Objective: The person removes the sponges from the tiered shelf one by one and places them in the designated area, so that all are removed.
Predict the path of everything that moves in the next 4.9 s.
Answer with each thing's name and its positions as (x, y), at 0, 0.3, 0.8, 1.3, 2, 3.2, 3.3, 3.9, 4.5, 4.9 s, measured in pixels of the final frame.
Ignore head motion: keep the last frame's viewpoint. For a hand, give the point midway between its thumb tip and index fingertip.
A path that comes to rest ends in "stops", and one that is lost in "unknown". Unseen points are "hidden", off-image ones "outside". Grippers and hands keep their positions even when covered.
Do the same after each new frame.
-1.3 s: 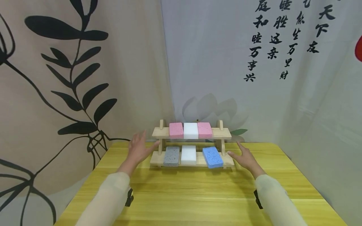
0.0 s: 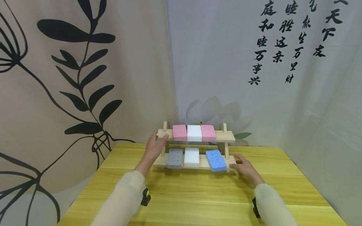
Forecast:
pink sponge: (180, 132) (180, 132) (180, 132) (180, 132) (180, 132) (180, 132) (179, 132) (179, 131) (177, 131) (170, 130)
left hand: (159, 132) (160, 133) (162, 133) (162, 133) (168, 133) (174, 134) (173, 134) (174, 134) (173, 135) (166, 134)

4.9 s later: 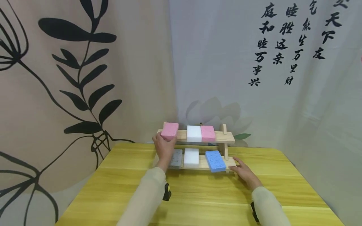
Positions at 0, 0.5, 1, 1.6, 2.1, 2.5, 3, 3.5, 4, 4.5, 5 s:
pink sponge: (170, 130) (152, 126) (141, 131) (140, 145) (143, 153) (145, 156) stops
left hand: (166, 134) (148, 131) (137, 135) (137, 149) (139, 156) (140, 160) (141, 161) (141, 163) (138, 160) (137, 152) (148, 140)

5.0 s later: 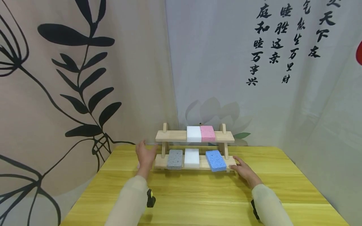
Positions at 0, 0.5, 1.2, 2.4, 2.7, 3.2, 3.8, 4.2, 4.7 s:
white sponge: (194, 134) (194, 134) (194, 134) (194, 133) (193, 132) (192, 132) (186, 130) (181, 128) (168, 126)
left hand: (148, 141) (161, 133) (178, 133) (191, 135) (192, 135) (191, 136) (183, 134) (177, 133) (164, 131)

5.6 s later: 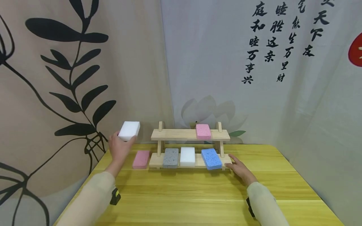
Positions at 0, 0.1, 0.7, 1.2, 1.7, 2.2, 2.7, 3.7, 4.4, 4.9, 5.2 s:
white sponge: (129, 130) (127, 132) (122, 142) (123, 148) (123, 153) (125, 156) (126, 157) stops
left hand: (124, 134) (122, 137) (117, 147) (117, 153) (118, 158) (119, 161) (119, 162) (121, 153) (130, 145) (138, 138) (144, 132)

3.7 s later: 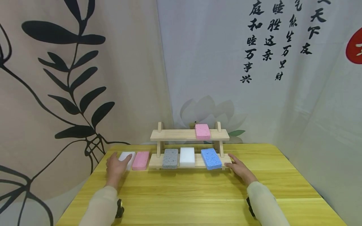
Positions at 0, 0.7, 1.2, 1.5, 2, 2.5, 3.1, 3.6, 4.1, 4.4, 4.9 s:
left hand: (120, 154) (129, 146) (137, 139) (144, 133) (159, 129) (176, 129) (192, 131) (197, 133) (200, 134) stops

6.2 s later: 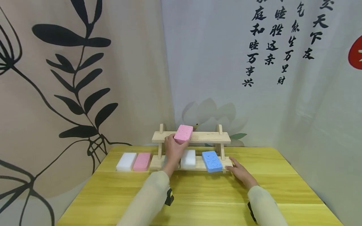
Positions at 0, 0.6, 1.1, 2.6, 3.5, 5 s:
pink sponge: (183, 133) (168, 134) (155, 134) (115, 141) (108, 151) (110, 162)
left hand: (179, 137) (163, 139) (150, 140) (108, 145) (101, 154) (102, 164)

